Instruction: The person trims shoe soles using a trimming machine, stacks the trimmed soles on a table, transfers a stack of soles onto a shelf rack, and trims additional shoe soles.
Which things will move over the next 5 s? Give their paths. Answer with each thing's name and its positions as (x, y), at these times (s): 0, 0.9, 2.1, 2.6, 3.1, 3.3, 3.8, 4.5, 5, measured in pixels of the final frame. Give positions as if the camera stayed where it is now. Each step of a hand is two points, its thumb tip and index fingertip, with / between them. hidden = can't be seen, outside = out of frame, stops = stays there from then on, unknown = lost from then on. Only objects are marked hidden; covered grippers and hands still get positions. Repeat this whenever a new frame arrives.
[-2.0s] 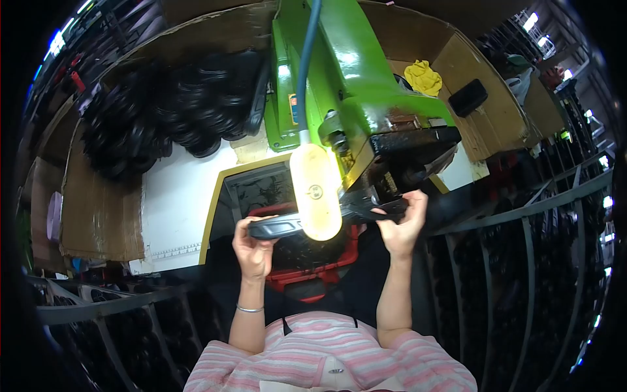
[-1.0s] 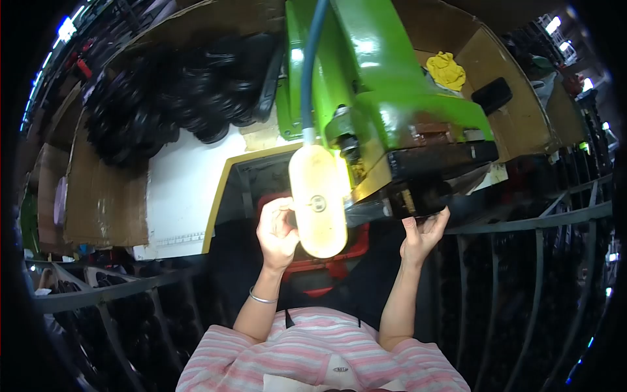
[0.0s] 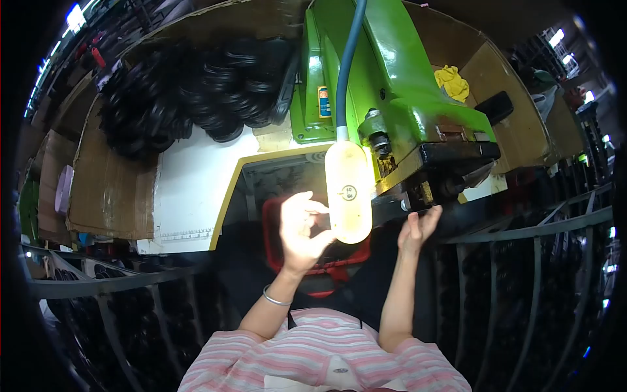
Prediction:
black shoe sole: (378, 211) (362, 228) (441, 106) (440, 95) stops
black shoe sole: hidden hidden (256, 247) (340, 234) (349, 234) (356, 235) (385, 216) (318, 220) (365, 208)
left hand: (341, 233)/(310, 194) (327, 254)/(314, 238) (229, 272)/(213, 254) (301, 259)/(284, 244) (304, 259)/(289, 234) (314, 260)/(297, 236) (332, 236)/(323, 209) (278, 238)/(265, 225) (350, 220)/(346, 209)
right hand: (413, 213)/(430, 197) (378, 224)/(397, 205) (400, 120)/(408, 108) (408, 111)/(406, 117) (409, 123)/(407, 121) (412, 111)/(415, 108) (429, 223)/(461, 193) (356, 214)/(383, 194) (360, 217)/(374, 199)

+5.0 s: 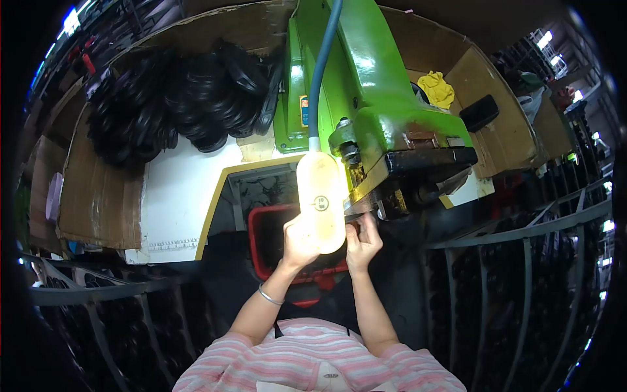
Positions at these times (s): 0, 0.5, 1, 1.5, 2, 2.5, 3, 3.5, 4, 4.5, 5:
black shoe sole: (348, 217) (356, 215) (361, 221) (335, 223) (341, 221) (345, 222) (361, 220) (322, 258) (393, 124) (377, 98) hidden
black shoe sole: (241, 67) (241, 67) (241, 67) (241, 67) (241, 67) (241, 67) (241, 67) (241, 67) (227, 153) (228, 258) (350, 225)
left hand: (332, 229)/(328, 218) (353, 223)/(347, 225) (330, 230)/(322, 212) (281, 229)/(268, 226) (304, 231)/(300, 211) (341, 233)/(325, 218) (298, 237)/(288, 217) (291, 284)/(293, 279) (255, 144)/(245, 132) (227, 275)/(213, 256) (305, 244)/(295, 221)
right hand: (343, 225)/(357, 207) (345, 233)/(341, 218) (389, 228)/(408, 216) (382, 222)/(407, 202) (339, 229)/(357, 211) (363, 219)/(370, 208) (401, 219)/(427, 208) (335, 248)/(343, 227) (406, 139)/(402, 130) (388, 129)/(391, 120) (388, 220)/(416, 194)

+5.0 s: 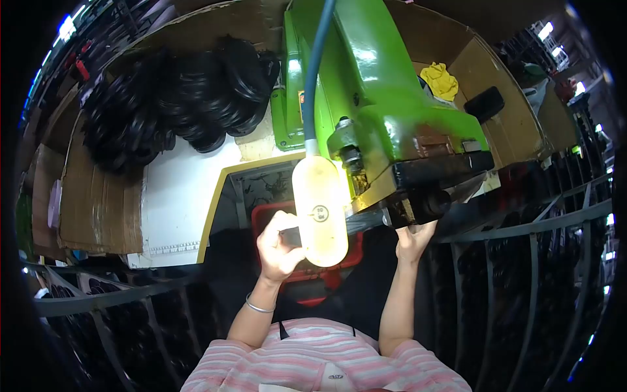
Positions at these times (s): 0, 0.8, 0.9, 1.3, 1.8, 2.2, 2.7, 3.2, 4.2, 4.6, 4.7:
black shoe sole: (355, 224) (314, 225) (329, 223) (341, 220) (358, 218) (363, 215) (332, 227) (320, 221) (359, 219) (305, 255) (326, 264)
left hand: (308, 247)/(296, 223) (282, 233)/(275, 223) (308, 227)/(303, 217) (328, 228)/(319, 221) (339, 229)/(326, 208) (348, 227)/(327, 201) (272, 232)/(261, 226) (287, 235)/(285, 221) (303, 238)/(295, 221) (272, 277)/(261, 272) (294, 286)/(298, 282)
right hand: (393, 220)/(423, 192) (342, 217)/(362, 202) (339, 216)/(362, 203) (341, 224)/(347, 209) (398, 215)/(419, 197) (397, 209)/(419, 196) (388, 223)/(413, 204) (351, 219)/(365, 202) (399, 219)/(425, 215) (343, 237)/(371, 210) (345, 257)/(360, 226)

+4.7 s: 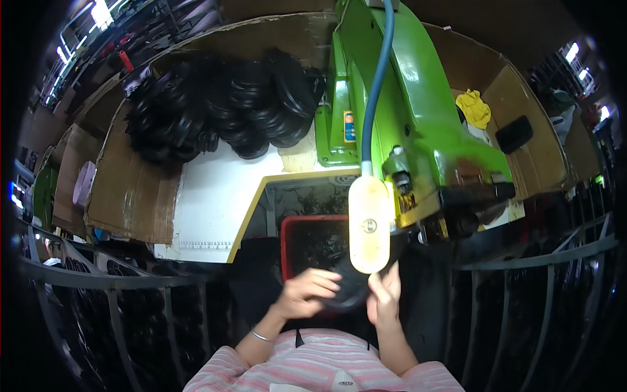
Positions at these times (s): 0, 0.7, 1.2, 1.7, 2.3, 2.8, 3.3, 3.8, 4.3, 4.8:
black shoe sole: (361, 274) (456, 132) (463, 120) stops
black shoe sole: (292, 83) (271, 139) (386, 247) (351, 244) (377, 238) (377, 240) (391, 238) (366, 242) (355, 241) (380, 239)
left hand: (322, 294)/(328, 290) (253, 176)/(244, 161) (342, 269)/(325, 247) (320, 260)/(300, 246) (357, 250)/(352, 235) (375, 246)/(366, 239) (355, 243)/(348, 230) (309, 247)/(300, 241) (325, 248)/(322, 235) (372, 250)/(356, 237)
right hand: (375, 271)/(392, 244) (471, 146)/(474, 137) (429, 244)/(461, 222) (398, 238)/(435, 217) (365, 240)/(394, 225) (382, 250)/(380, 237) (424, 244)/(441, 235) (413, 245)/(437, 225) (379, 245)/(397, 229) (393, 242)/(399, 234)

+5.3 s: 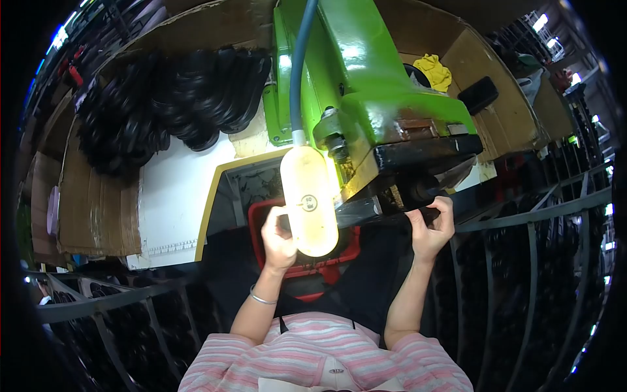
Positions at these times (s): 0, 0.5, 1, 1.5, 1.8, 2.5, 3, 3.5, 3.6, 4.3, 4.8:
black shoe sole: (355, 211) (298, 248) (412, 141) (372, 82) (378, 70) stops
black shoe sole: hidden hidden hidden (221, 128) (244, 248) (310, 221) (307, 214) (343, 210) (346, 209) (349, 208) (341, 212)
left hand: (308, 229)/(294, 214) (270, 270)/(256, 265) (246, 134)/(236, 121) (213, 160)/(204, 150) (224, 280)/(212, 262) (277, 243)/(263, 227) (288, 227)/(282, 213) (322, 224)/(316, 210) (323, 225)/(316, 212) (311, 219)/(305, 210) (314, 224)/(307, 208)
right hand: (404, 208)/(426, 204) (337, 228)/(375, 202) (406, 153)/(413, 136) (374, 88)/(374, 84) (391, 120)/(395, 112) (358, 211)/(386, 187) (325, 213)/(352, 194) (338, 213)/(367, 191) (352, 208)/(375, 192) (366, 201)/(390, 188) (344, 214)/(365, 200)

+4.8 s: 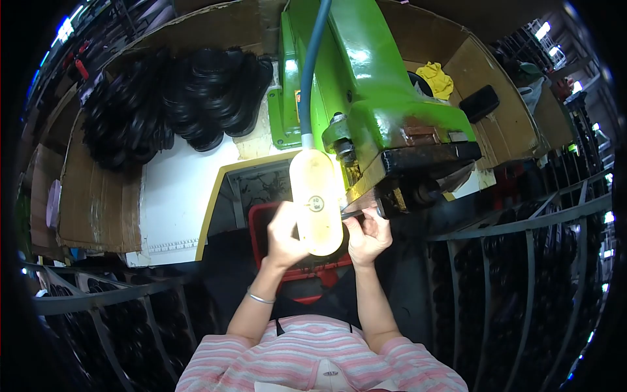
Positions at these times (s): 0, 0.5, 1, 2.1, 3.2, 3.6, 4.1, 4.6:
black shoe sole: (343, 216) (344, 214) (363, 210) (344, 218) (289, 238) (438, 198) (424, 100) (422, 83)
black shoe sole: hidden hidden hidden hidden hidden hidden (209, 98) (340, 234)
left hand: (316, 226)/(309, 210) (330, 220)/(321, 210) (328, 225)/(322, 208) (331, 226)/(315, 205) (260, 259)/(250, 245) (235, 159)/(233, 137) (194, 138)/(181, 126) (296, 263)/(278, 246)
right hand: (346, 217)/(366, 205) (357, 211)/(360, 195) (414, 208)/(442, 197) (339, 220)/(351, 202) (336, 227)/(364, 206) (432, 224)/(444, 192) (435, 115)/(443, 103) (375, 229)/(408, 199)

